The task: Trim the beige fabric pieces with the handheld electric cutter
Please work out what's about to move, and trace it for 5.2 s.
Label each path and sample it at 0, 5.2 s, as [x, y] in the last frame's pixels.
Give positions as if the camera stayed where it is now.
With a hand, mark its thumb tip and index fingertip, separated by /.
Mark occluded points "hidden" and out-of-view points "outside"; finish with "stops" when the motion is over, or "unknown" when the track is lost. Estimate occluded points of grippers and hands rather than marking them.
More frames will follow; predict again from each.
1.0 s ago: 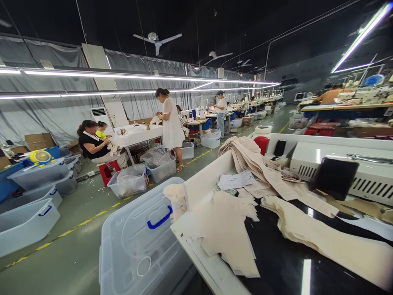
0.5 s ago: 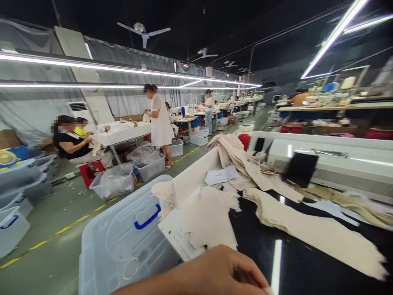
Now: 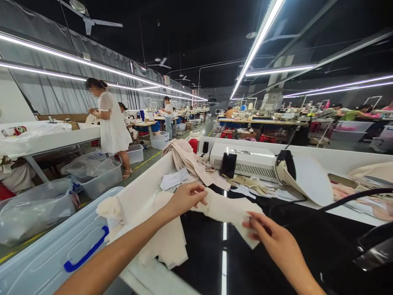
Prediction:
beige fabric piece: [228, 211] [212, 287]
left hand: [207, 195]/[206, 197] [199, 288]/[184, 287]

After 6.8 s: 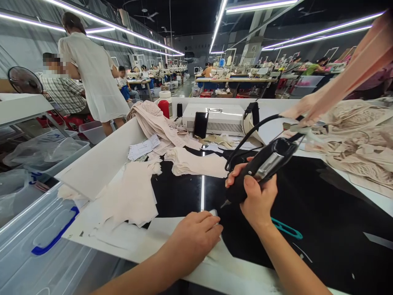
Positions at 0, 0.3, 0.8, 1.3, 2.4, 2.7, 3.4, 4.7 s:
beige fabric piece: [206, 246] [208, 250] [208, 250] [208, 252] [207, 252] [207, 253] [206, 254] [175, 219]
black handheld electric cutter: [261, 168] [259, 168] [259, 171] [257, 171] [256, 170] [255, 171] [252, 174] [288, 192]
left hand: [221, 234]/[222, 229] [221, 233]/[222, 229] [221, 233]/[222, 229] [218, 234]/[221, 227] [219, 234]/[219, 227] [219, 235]/[219, 227] [218, 237]/[220, 228] [224, 247]/[222, 234]
right hand: [241, 172]/[248, 163] [239, 174]/[243, 164] [239, 178]/[243, 166] [237, 179]/[241, 167] [234, 176]/[242, 167] [234, 176]/[241, 167] [228, 177]/[235, 170] [256, 201]/[265, 184]

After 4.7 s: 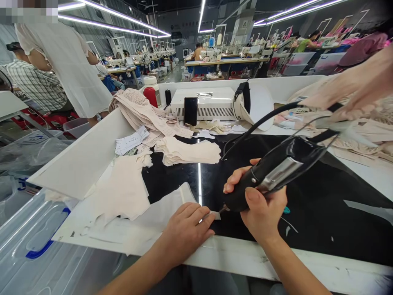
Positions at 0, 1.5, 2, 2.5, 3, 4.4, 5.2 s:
black handheld electric cutter: [273, 172] [286, 175] [281, 178] [284, 179] [284, 175] [270, 171] [284, 177]
left hand: [217, 228]/[215, 217] [216, 228]/[215, 216] [212, 232]/[214, 222] [210, 228]/[210, 215] stops
right hand: [242, 184]/[251, 167] [249, 186]/[258, 169] [245, 187]/[255, 172] [249, 190]/[257, 172] [250, 187]/[259, 168] [242, 178]/[255, 164] [246, 188]/[258, 170]

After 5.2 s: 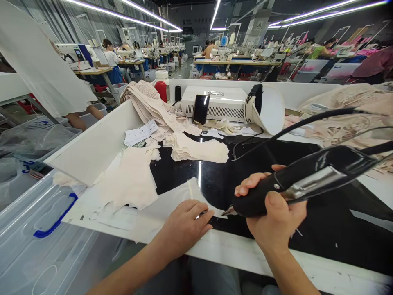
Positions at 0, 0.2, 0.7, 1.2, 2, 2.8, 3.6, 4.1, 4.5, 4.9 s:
beige fabric piece: [174, 202] [173, 202] [191, 198] [186, 219] [181, 219] stops
black handheld electric cutter: [301, 179] [296, 181] [289, 164] [272, 158] [246, 154] [233, 156] [248, 154] [252, 158] [248, 159] [248, 158]
left hand: [212, 223]/[213, 213] [213, 223]/[213, 213] [185, 205]/[191, 201] [197, 197]/[204, 191] [196, 206]/[204, 188] [196, 206]/[199, 197] [197, 207]/[193, 199] [197, 207]/[194, 199] [198, 207]/[195, 200] [196, 206]/[191, 199]
right hand: [262, 186]/[271, 170] [261, 188]/[269, 173] [259, 166]/[268, 160] [245, 162]/[252, 162] [224, 159]/[232, 157] [213, 161]/[221, 159] [225, 158]/[233, 157] [228, 164]/[234, 160] [225, 164]/[230, 160] [223, 165]/[230, 161]

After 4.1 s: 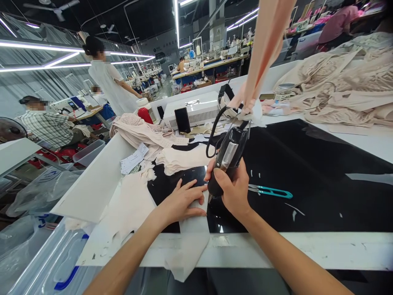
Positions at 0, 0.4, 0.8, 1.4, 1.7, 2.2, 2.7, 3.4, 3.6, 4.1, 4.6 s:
beige fabric piece: [193, 232] [193, 231] [191, 231] [191, 232] [191, 232] [192, 232] [193, 232] [201, 224] [204, 216] [203, 217] [203, 220]
black handheld electric cutter: [229, 156] [226, 157] [226, 157] [225, 157] [225, 156] [223, 157] [223, 162] [232, 154] [237, 158] [248, 172] [256, 178]
left hand: [204, 215]/[199, 209] [205, 215]/[201, 209] [203, 215]/[197, 209] [205, 214]/[204, 208] [204, 215]/[204, 209] [203, 215]/[205, 208] [203, 214]/[208, 203] [199, 220]/[205, 217] [196, 223]/[204, 227] [196, 200]/[205, 197] [195, 204]/[202, 202]
right hand: [210, 167]/[216, 162] [207, 169]/[213, 163] [206, 169]/[214, 164] [205, 169]/[214, 163] [205, 168]/[214, 161] [203, 169]/[212, 165] [203, 175]/[209, 167] [208, 174]/[218, 156] [212, 176]/[223, 161] [222, 184]/[229, 167] [230, 190]/[239, 171]

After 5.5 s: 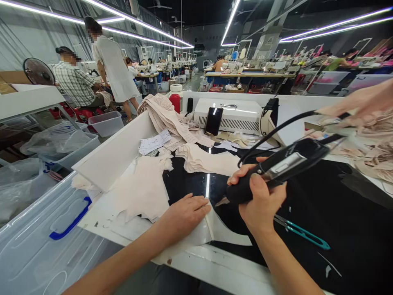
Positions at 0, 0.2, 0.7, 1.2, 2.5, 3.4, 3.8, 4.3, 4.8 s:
beige fabric piece: [206, 229] [203, 229] [202, 229] [202, 228] [206, 228] [206, 229] [208, 228] [189, 217] [189, 217]
black handheld electric cutter: [278, 168] [264, 166] [261, 168] [268, 172] [277, 177] [279, 183] [279, 185] [331, 208] [324, 202]
left hand: [199, 213]/[210, 210] [199, 213]/[210, 210] [199, 213]/[209, 210] [198, 213]/[209, 209] [207, 220]/[210, 219] [200, 218]/[210, 221] [202, 220]/[211, 219] [219, 234]/[223, 234] [215, 234]/[224, 234]
right hand: [248, 170]/[258, 162] [238, 168]/[248, 161] [233, 170]/[245, 162] [240, 173]/[250, 167] [242, 180]/[256, 170] [245, 185]/[258, 176] [247, 185]/[258, 178] [280, 206]/[293, 193] [278, 203]/[289, 189]

